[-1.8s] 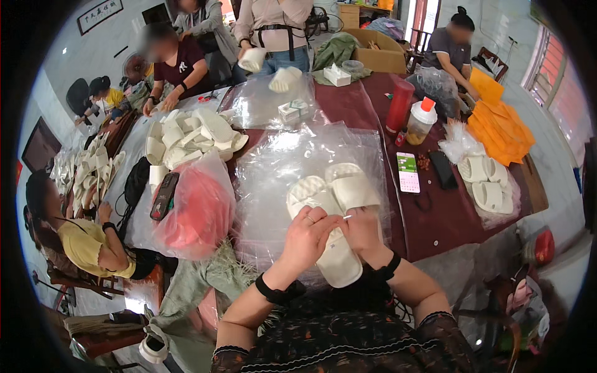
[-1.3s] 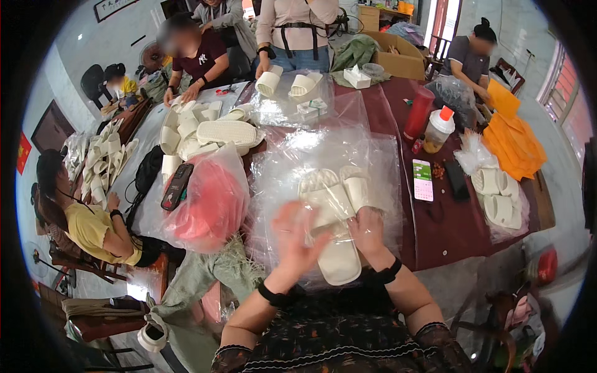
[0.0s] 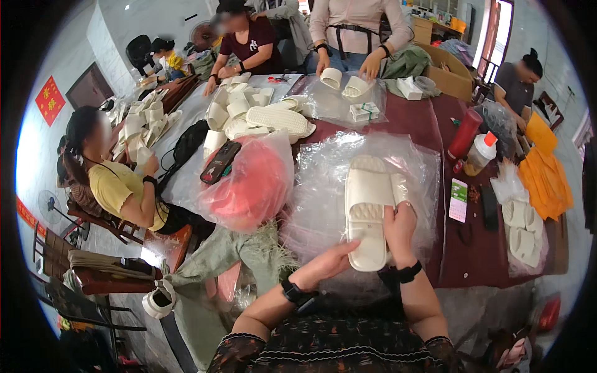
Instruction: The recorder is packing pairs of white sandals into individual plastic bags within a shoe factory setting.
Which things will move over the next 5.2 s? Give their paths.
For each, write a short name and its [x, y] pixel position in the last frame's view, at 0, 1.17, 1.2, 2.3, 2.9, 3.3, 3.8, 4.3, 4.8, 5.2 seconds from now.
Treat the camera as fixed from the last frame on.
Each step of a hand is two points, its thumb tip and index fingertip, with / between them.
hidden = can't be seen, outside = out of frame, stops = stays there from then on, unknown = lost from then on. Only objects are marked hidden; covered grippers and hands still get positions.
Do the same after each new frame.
white sandal: [368, 214] [369, 213] [369, 212] [363, 196] [345, 190] [344, 191] [350, 191] [350, 173] [349, 179] [349, 179]
white sandal: [396, 200] [399, 203] [399, 203] [393, 189] [378, 194] [377, 199] [385, 201] [385, 174] [392, 182] [392, 182]
clear plastic bag: [359, 191] [378, 182] [377, 182] [368, 183] [361, 198] [359, 199] [365, 197] [362, 185] [362, 195] [363, 200]
left hand: [359, 240]/[373, 237] [345, 228]/[328, 204] [348, 234]/[333, 209] [339, 240]/[349, 230] [349, 241]/[329, 205] [349, 236]/[334, 207] [344, 241]/[334, 206] [342, 208]/[333, 201] [312, 227]/[310, 207] [306, 222]/[305, 207]
right hand: [387, 206]/[395, 211] [379, 207]/[386, 211] [380, 206]/[386, 210] [379, 188]/[388, 192] [392, 211]/[403, 187] [381, 220]/[395, 188] [370, 250]/[381, 204] [382, 216]/[387, 202] [405, 230]/[414, 209] [410, 237]/[419, 218]

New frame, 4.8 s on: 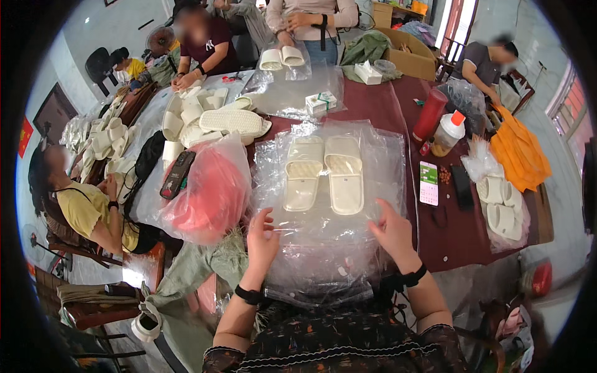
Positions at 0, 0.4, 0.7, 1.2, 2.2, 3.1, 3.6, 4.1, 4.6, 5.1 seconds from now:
white sandal: [303, 174] [303, 174] [303, 174] [307, 196] [307, 193] [317, 189] [316, 185] [300, 185] [155, 224] [167, 311]
white sandal: [345, 174] [345, 174] [345, 174] [352, 199] [350, 192] [361, 187] [357, 182] [358, 180] [203, 199] [167, 291]
clear plastic bag: [325, 191] [326, 197] [327, 202] [330, 201] [326, 194] [333, 187] [332, 187] [320, 186] [181, 216] [172, 303]
left hand: [278, 230]/[272, 210] [271, 226]/[268, 211] [257, 243]/[255, 221] [279, 235]/[283, 232] [299, 215]/[283, 209] [316, 209]/[313, 199] [303, 220]/[312, 200] [305, 231]/[303, 212] [177, 269]/[174, 253] [175, 326]/[163, 311]
right hand: [374, 222]/[381, 200] [381, 230]/[388, 209] [392, 240]/[390, 223] [383, 228]/[383, 233] [348, 229]/[353, 212] [350, 226]/[357, 209] [350, 223]/[372, 193] [336, 225]/[349, 202] [343, 229]/[348, 204] [354, 198]/[350, 180]

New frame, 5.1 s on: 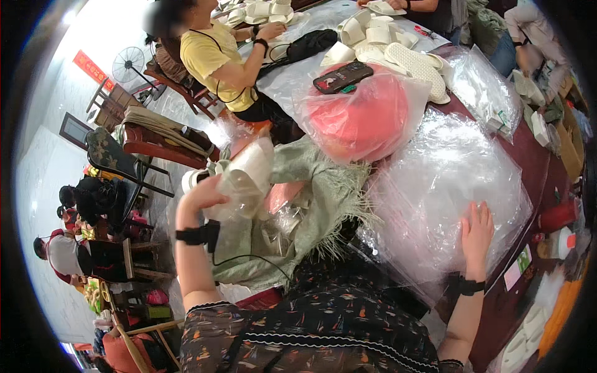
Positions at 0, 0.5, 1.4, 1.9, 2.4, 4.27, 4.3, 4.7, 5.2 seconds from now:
white sandal: [233, 186] [278, 218] hidden hidden hidden hidden hidden hidden hidden
white sandal: [253, 171] [280, 238] hidden hidden hidden hidden hidden hidden hidden
clear plastic bag: [243, 182] [278, 225] hidden hidden hidden hidden hidden hidden hidden
white sandal: [411, 63] [411, 63] [411, 63] [414, 72] [423, 66] [473, 216] [473, 217] [467, 213] [482, 212]
white sandal: hidden hidden hidden hidden hidden [431, 122] [433, 115] [422, 52] [439, 90]
left hand: [227, 202]/[226, 182] [271, 234]/[264, 231] [451, 144]/[456, 114] [426, 101]/[426, 77] [428, 80]/[433, 68] [431, 108]/[436, 101] [433, 102]/[436, 95] [421, 57]/[405, 51] [425, 244]/[447, 205]
right hand: [467, 220]/[476, 203] [466, 220]/[475, 203] [456, 219]/[468, 203] [452, 226]/[464, 209] [450, 223]/[463, 207] [452, 220]/[464, 207] [452, 220]/[464, 207] [446, 217]/[460, 205] [462, 227]/[470, 211]

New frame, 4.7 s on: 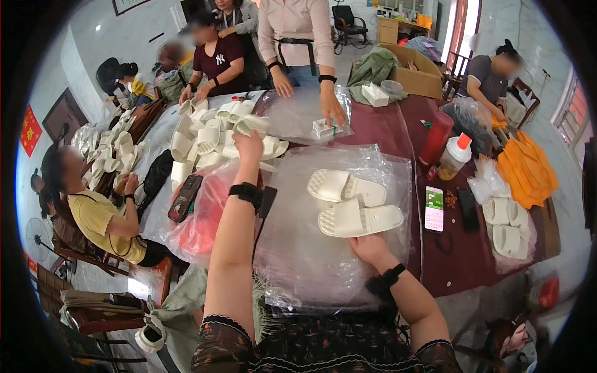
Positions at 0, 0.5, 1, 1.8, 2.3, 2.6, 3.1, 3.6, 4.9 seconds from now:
white sandal: [360, 220] [368, 212] [359, 221] [361, 190] [348, 236] [350, 233] [413, 241] [349, 281] [321, 211]
white sandal: [346, 188] [346, 188] [349, 189] [374, 187] [374, 206] [374, 208] [423, 231] [374, 250] [354, 205]
white sandal: [250, 126] [277, 147] stops
left hand: [251, 131]/[238, 132] [344, 268]/[338, 228] [344, 265]/[326, 223] [339, 265]/[314, 223] [333, 248]/[315, 217] [333, 277]/[328, 241] [325, 242]/[331, 232] [321, 240]/[330, 230] [309, 248]/[304, 219]
right hand: [349, 235]/[353, 218] [363, 234]/[361, 217] [365, 202]/[362, 194] [378, 179]/[379, 170] [357, 220]/[361, 212] [362, 218]/[365, 210] [431, 220]/[421, 208] [365, 267]/[366, 258] [381, 257]/[390, 245]

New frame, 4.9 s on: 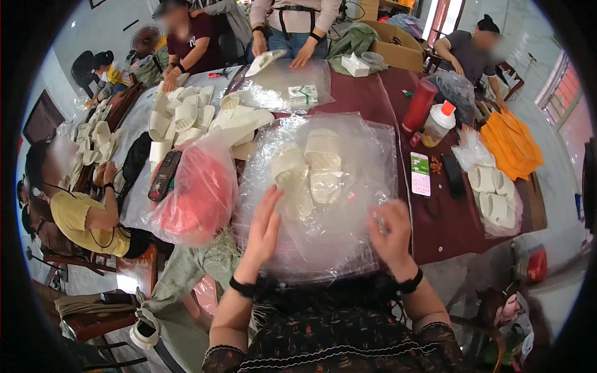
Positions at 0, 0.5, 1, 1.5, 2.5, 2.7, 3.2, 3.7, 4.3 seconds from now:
white sandal: [292, 179] [292, 179] [292, 179] [292, 179] [295, 181] [297, 180] [294, 182] [290, 186] [296, 196]
white sandal: [324, 165] [324, 165] [324, 165] [324, 165] [333, 176] [334, 171] [331, 172] [326, 180] [330, 180]
clear plastic bag: [317, 186] [324, 182] [324, 185] [324, 185] [320, 183] [321, 179] [317, 179] [307, 179] [310, 187]
left hand: [289, 221]/[281, 191] [317, 217]/[318, 190] [299, 229]/[283, 200] [286, 236]/[277, 221] [267, 229]/[268, 217] [268, 223]/[268, 213] [278, 219]/[265, 224] [272, 219]/[273, 211] [307, 216]/[311, 212]
right hand: [366, 223]/[374, 209] [383, 216]/[391, 215] [389, 224]/[383, 220] [385, 221]/[386, 211] [383, 213]/[380, 201] [382, 201]/[386, 192] [369, 209]/[380, 202] [357, 193]/[359, 183] [338, 212]/[336, 196]

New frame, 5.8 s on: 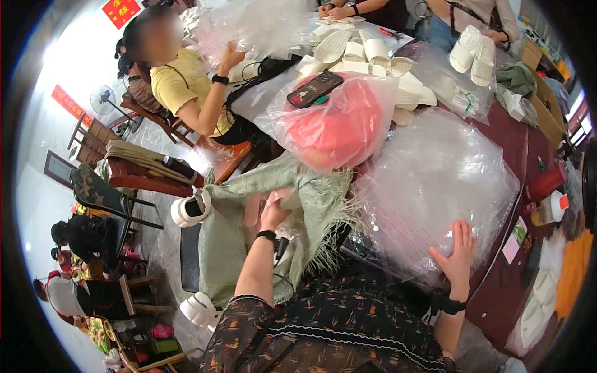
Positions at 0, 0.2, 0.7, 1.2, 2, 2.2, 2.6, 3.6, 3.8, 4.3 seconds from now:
stack of clear plastic bags: [254, 23] [254, 23] [254, 23] [354, 150] [365, 159] [360, 160] [366, 163] [395, 175] [411, 172] [434, 178]
left hand: [293, 212]/[281, 198] [294, 208]/[288, 197] [267, 182]/[263, 183] [301, 158]/[287, 138] [320, 163]/[314, 149] [315, 162]/[318, 156] [317, 153]/[333, 152] [372, 173]/[371, 151] [390, 156]/[393, 137] [404, 150]/[403, 135]
right hand: [434, 251]/[458, 222] [429, 245]/[453, 216] [425, 249]/[451, 221] [448, 248]/[479, 216] [362, 206]/[372, 166] [403, 178]/[388, 161] [355, 218]/[371, 173] [433, 196]/[454, 176] [452, 192]/[476, 179] [471, 200]/[492, 190]

